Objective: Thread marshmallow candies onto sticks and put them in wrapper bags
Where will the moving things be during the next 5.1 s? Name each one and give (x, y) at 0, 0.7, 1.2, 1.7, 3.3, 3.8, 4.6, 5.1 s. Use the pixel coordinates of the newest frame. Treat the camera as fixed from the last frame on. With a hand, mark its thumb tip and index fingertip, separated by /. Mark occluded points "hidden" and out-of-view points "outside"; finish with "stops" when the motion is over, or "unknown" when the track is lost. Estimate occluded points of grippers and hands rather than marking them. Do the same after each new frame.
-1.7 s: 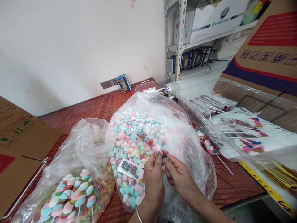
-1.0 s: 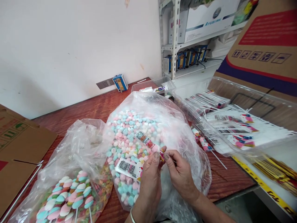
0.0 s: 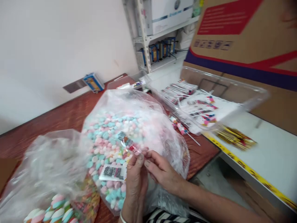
wrapped marshmallow skewer: (130, 145) (146, 141) (151, 141) (151, 139) (142, 160) (116, 194) hidden hidden
gold twist tie: hidden hidden hidden (144, 148) (145, 155) hidden hidden hidden
printed clear wrapper bag: (115, 173) (115, 173) (115, 173) (115, 173) (115, 173) (115, 173) (119, 171) (114, 155)
left hand: (144, 155)/(144, 152) (159, 158)/(158, 158) (151, 152)/(152, 156) (142, 152)/(145, 147) (143, 171)/(154, 169) (111, 205)/(112, 190) (125, 199)/(129, 186) (121, 169)/(112, 154)
right hand: (145, 160)/(144, 164) (184, 158)/(182, 162) (193, 145)/(191, 148) (146, 153)/(148, 158) (145, 158)/(151, 165) (117, 188)/(124, 193) (128, 158)/(124, 159) (123, 153)/(124, 152)

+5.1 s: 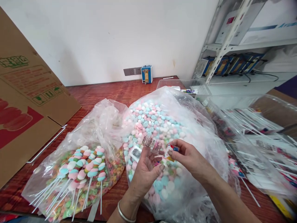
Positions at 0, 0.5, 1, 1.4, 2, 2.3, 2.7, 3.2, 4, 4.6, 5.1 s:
printed clear wrapper bag: (158, 147) (156, 153) (157, 153) (157, 152) (158, 155) (156, 155) (158, 157) (159, 157) (162, 158) (157, 156) (155, 155)
left hand: (165, 164)/(156, 145) (159, 150)/(157, 151) (156, 149)/(154, 152) (152, 148)/(152, 151) (162, 153)/(158, 151) (157, 151)/(157, 153) (162, 156)/(160, 154) unknown
right hand: (168, 151)/(168, 151) (169, 149)/(168, 155) (173, 150)/(177, 164) (171, 157)/(168, 154) (171, 157)/(170, 166) (163, 164)/(164, 157) (168, 160)/(167, 162) (170, 162)/(166, 159) (176, 154)/(168, 154) (167, 166)/(165, 157) (162, 186)/(155, 175)

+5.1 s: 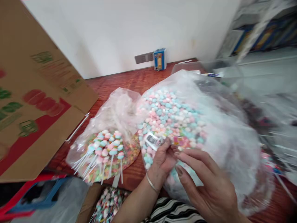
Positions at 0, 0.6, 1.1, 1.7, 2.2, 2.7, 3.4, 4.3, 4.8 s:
printed clear wrapper bag: (168, 142) (168, 143) (169, 140) (160, 141) (160, 140) (162, 143) (164, 137) (166, 135) (164, 134)
pastel marshmallow skewer: hidden hidden (115, 147) (176, 132) (194, 147) (194, 155) (183, 157) (180, 149) (176, 147)
left hand: (169, 139)/(168, 141) (169, 138)/(168, 140) (167, 138)/(167, 139) (162, 135)/(161, 136) (163, 135)/(161, 137) (166, 139)/(164, 137) (169, 134)/(169, 135) (170, 131)/(172, 132) (170, 131)/(170, 133)
right hand: (177, 168)/(171, 157) (110, 165)/(112, 175) (111, 164)/(111, 168) (202, 158)/(193, 151) (233, 174)/(220, 167) (235, 184)/(227, 178) (214, 182)/(206, 190) (203, 171)/(203, 182) (197, 170)/(195, 175)

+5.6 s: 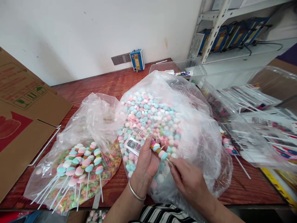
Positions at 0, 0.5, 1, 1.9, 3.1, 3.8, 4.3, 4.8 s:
printed clear wrapper bag: (145, 136) (143, 132) (141, 133) (150, 132) (152, 126) (152, 132) (152, 129) (158, 127)
pastel marshmallow skewer: (154, 145) (152, 142) (149, 140) (153, 138) (155, 132) (155, 135) (155, 133) (159, 131)
left hand: (152, 134)/(154, 139) (153, 133)/(155, 138) (142, 129)/(150, 125) (154, 126)/(155, 125) (156, 127)/(161, 128) (155, 124)/(158, 127) (152, 122)/(156, 121) (158, 125)/(166, 123)
right hand: (171, 167)/(168, 164) (168, 165)/(165, 168) (168, 158)/(167, 167) (169, 159)/(166, 161) (171, 158)/(168, 161) (173, 158)/(169, 156) (176, 153)/(171, 159) (176, 153)/(172, 160)

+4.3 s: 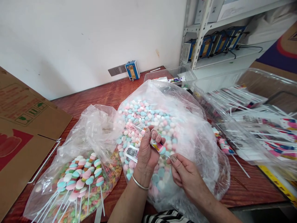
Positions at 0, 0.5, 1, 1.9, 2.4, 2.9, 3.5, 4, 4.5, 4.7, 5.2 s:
printed clear wrapper bag: (148, 136) (153, 133) (154, 137) (155, 140) (161, 137) (166, 147) (168, 156) (166, 156) stops
pastel marshmallow skewer: (151, 139) (155, 137) (156, 139) (155, 142) (162, 139) (167, 150) (169, 158) (167, 158) stops
left hand: (147, 129)/(151, 128) (153, 131)/(161, 128) (154, 130)/(157, 128) (155, 128)/(155, 130) (167, 146)/(159, 137) (162, 160)/(163, 161) (167, 172)/(170, 171) (166, 175)/(170, 173) (161, 177)/(164, 176) (163, 176)/(163, 170) (161, 173)/(163, 174)
right hand: (172, 157)/(169, 164) (173, 158)/(170, 165) (171, 159)/(170, 165) (168, 163)/(166, 166) (169, 155)/(168, 158) (166, 177)/(172, 184) (179, 170)/(177, 170) (178, 171)/(176, 175) (178, 175)/(175, 174) (175, 172)/(174, 173) (175, 173)/(173, 172)

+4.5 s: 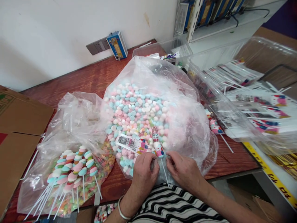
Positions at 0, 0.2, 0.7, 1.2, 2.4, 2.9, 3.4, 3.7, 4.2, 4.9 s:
printed clear wrapper bag: (157, 142) (157, 142) (156, 141) (157, 141) (167, 153) (171, 160) (163, 164) (165, 164) (168, 167) (153, 137)
pastel marshmallow skewer: (158, 144) (157, 144) (157, 143) (157, 143) (167, 156) (171, 163) (165, 167) (166, 166) (169, 170) (154, 139)
left hand: (153, 161)/(156, 160) (155, 160)/(155, 155) (153, 158)/(155, 159) (154, 158)/(156, 159) (160, 176)/(167, 177) (163, 185)/(169, 189) (163, 188)/(169, 195) (169, 189)/(173, 194) (169, 193)/(171, 199) (152, 128)/(150, 125)
right hand: (169, 158)/(166, 157) (167, 155)/(165, 156) (166, 156)/(164, 155) (166, 156)/(163, 155) (182, 174)/(177, 173) (188, 182)/(181, 187) (186, 183)/(181, 189) (186, 185)/(182, 191) (188, 188)/(185, 195) (170, 162)/(164, 159)

